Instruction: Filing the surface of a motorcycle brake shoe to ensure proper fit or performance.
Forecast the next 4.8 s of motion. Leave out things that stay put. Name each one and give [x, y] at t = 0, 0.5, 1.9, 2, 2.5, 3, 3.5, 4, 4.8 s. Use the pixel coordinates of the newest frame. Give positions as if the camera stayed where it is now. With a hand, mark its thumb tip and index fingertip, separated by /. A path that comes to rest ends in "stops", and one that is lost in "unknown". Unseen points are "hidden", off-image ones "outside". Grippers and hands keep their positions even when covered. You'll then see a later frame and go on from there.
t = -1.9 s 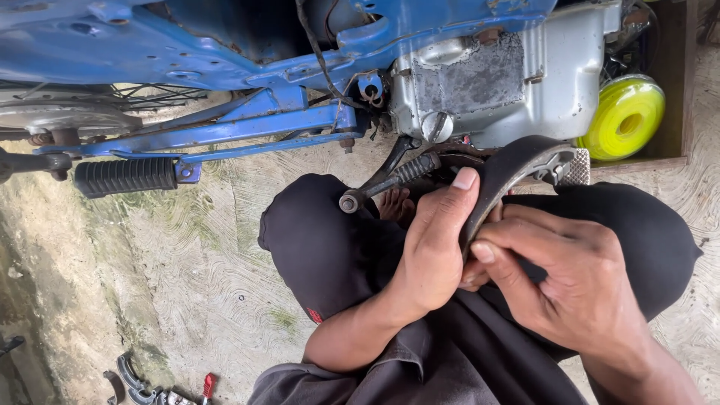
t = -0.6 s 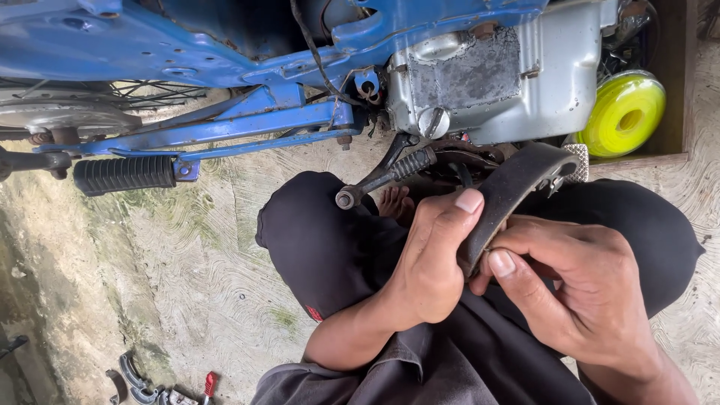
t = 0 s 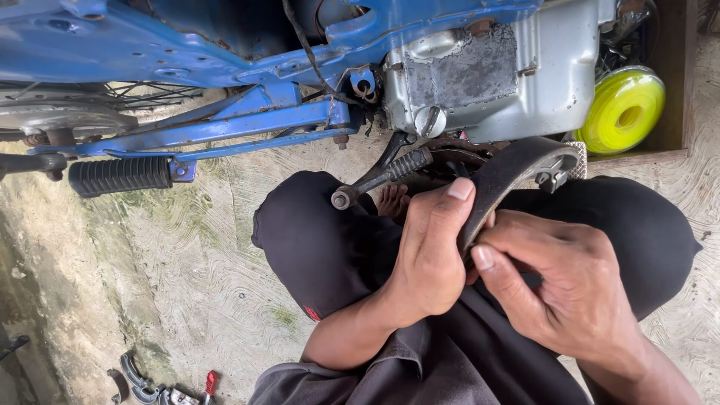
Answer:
curved motorcycle brake shoe: [503, 173] [502, 172] [497, 165] [495, 164] [499, 164] [501, 161] [499, 159] [508, 168] [513, 173]
left hand: [458, 190]/[486, 234] [457, 188]/[484, 236] [456, 183]/[478, 224] [451, 181]/[475, 223] [458, 183]/[498, 206] [456, 186]/[468, 227] [451, 192]/[462, 232] [458, 195]/[467, 237] [467, 201]/[474, 257]
right hand: [482, 256]/[471, 251] [487, 244]/[483, 256] [482, 239]/[478, 242] [469, 250]/[463, 241] [489, 231]/[482, 241] [489, 233]/[481, 247] [483, 231]/[476, 236] [487, 244]/[482, 256] [513, 220]/[506, 238]

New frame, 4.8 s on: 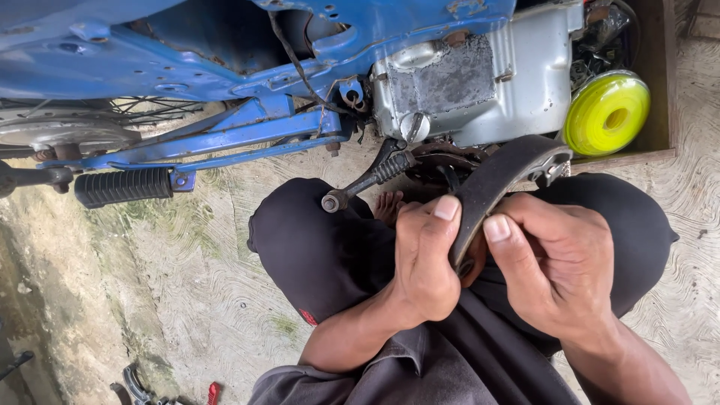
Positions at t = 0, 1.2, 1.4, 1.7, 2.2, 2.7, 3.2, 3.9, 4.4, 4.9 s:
left hand: [450, 207]/[460, 260] [442, 212]/[457, 258] [450, 213]/[468, 263] [449, 215]/[465, 261] [447, 216]/[467, 261] [449, 215]/[445, 255] [448, 214]/[447, 256] [451, 210]/[452, 250] stops
right hand: [497, 224]/[491, 241] [481, 236]/[483, 261] [495, 226]/[489, 240] [488, 232]/[490, 260] [492, 238]/[493, 269] [474, 256]/[464, 257] [471, 265]/[457, 254] [478, 248]/[486, 270] [470, 261]/[456, 255] [473, 247]/[465, 254]

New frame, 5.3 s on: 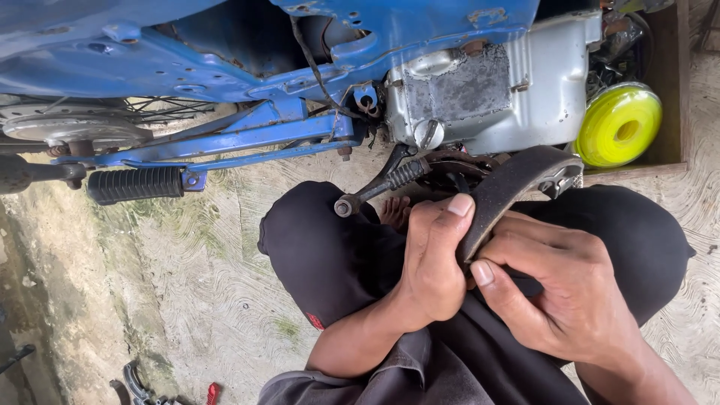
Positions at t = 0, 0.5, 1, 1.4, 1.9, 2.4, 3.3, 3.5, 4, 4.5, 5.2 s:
left hand: [460, 208]/[464, 251] [455, 205]/[460, 249] [465, 209]/[466, 252] [459, 211]/[463, 254] [451, 214]/[475, 263] [462, 212]/[474, 268] [457, 211]/[460, 253] stops
right hand: [481, 273]/[476, 277] [481, 263]/[480, 271] [490, 251]/[490, 261] [483, 269]/[474, 264] [501, 260]/[501, 287] [492, 259]/[485, 269] [480, 267]/[475, 267] [483, 268]/[478, 269] [481, 268]/[476, 271] [480, 262]/[471, 258] [484, 246]/[479, 256]

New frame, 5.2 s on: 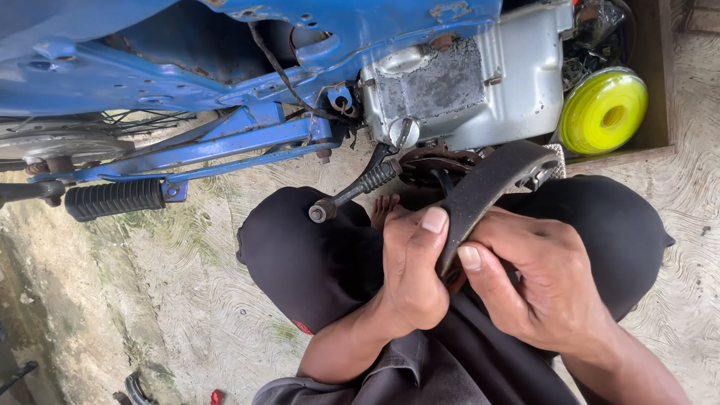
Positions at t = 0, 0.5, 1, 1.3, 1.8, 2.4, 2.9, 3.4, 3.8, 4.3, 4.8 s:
curved motorcycle brake shoe: [481, 187] [482, 183] [475, 181] [474, 181] [472, 177] [462, 168] [472, 174] [477, 181] [482, 186] [490, 202] [511, 195]
left hand: [440, 221]/[445, 264] [440, 219]/[451, 261] [433, 215]/[444, 254] [434, 220]/[448, 257] [430, 214]/[443, 249] [425, 203]/[435, 244] [434, 207]/[444, 250] [432, 224]/[439, 260] [445, 236]/[459, 261] [451, 251]/[468, 275] [482, 281]/[468, 243]
right hand: [466, 253]/[462, 263] [476, 244]/[467, 254] [465, 249]/[458, 258] [473, 241]/[464, 250] [461, 253]/[459, 265] [457, 235]/[457, 252] [462, 236]/[462, 251] [458, 261]/[452, 267] [468, 263]/[472, 271] [468, 286]/[474, 289] [464, 258]/[460, 276]

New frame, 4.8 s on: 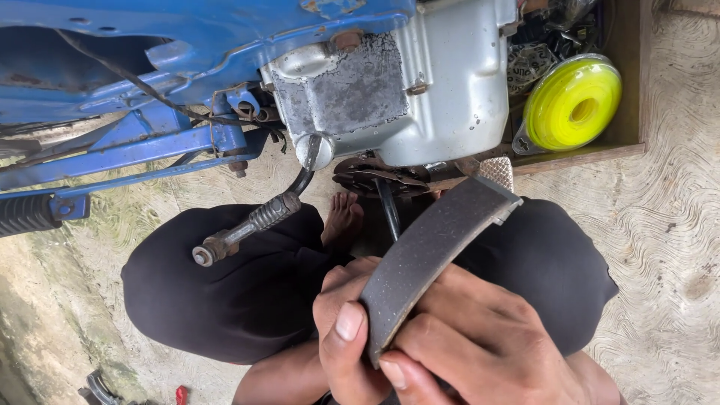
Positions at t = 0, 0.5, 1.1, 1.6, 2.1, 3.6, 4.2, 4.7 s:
curved motorcycle brake shoe: [431, 247] [429, 249] [429, 251] [424, 256] [426, 255] [437, 245] [416, 234] [413, 228]
left hand: [390, 358]/[358, 327] [357, 321]/[418, 312] [385, 365]/[353, 323] [357, 327]/[390, 345] [362, 325]/[390, 347] [391, 282]/[404, 344] [379, 265]/[401, 330] [373, 264]/[397, 322]
right hand: [376, 322]/[369, 345] [371, 313]/[370, 345] [368, 312]/[369, 340] [370, 328]/[380, 352] [372, 336]/[388, 355] [428, 323]/[416, 318] [420, 314]/[418, 322] [421, 321]/[415, 325]

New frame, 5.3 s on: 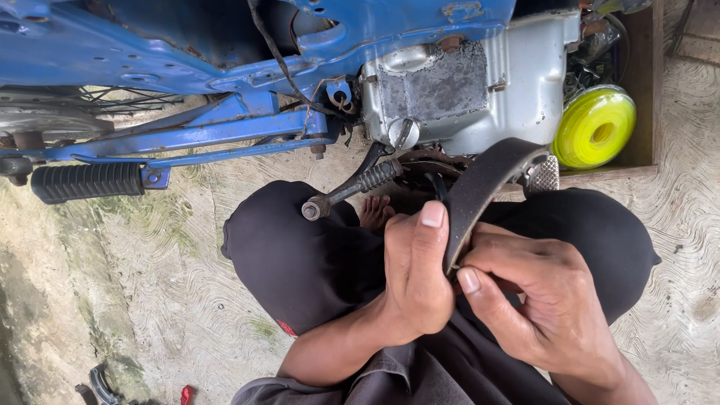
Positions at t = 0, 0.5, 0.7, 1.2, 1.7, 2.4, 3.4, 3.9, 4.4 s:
curved motorcycle brake shoe: [477, 187] [481, 186] [490, 193] [492, 197] [494, 197] [500, 201] [496, 200] stops
small thin metal filing tool: [456, 267] [460, 265] [462, 263] [469, 260] [481, 248] [497, 238] stops
left hand: [438, 215]/[449, 262] [443, 215]/[450, 264] [452, 221]/[454, 272] [451, 221]/[460, 275] [450, 219]/[463, 277] [457, 230]/[463, 281] [457, 234]/[467, 288] [457, 231]/[464, 284] [454, 237]/[460, 282]
right hand: [465, 280]/[462, 287] [469, 275]/[468, 289] [471, 274]/[467, 284] [473, 275]/[477, 289] [481, 262]/[483, 288] [497, 248]/[487, 272] [493, 246]/[489, 271] [488, 248]/[485, 273] [488, 246]/[487, 277]

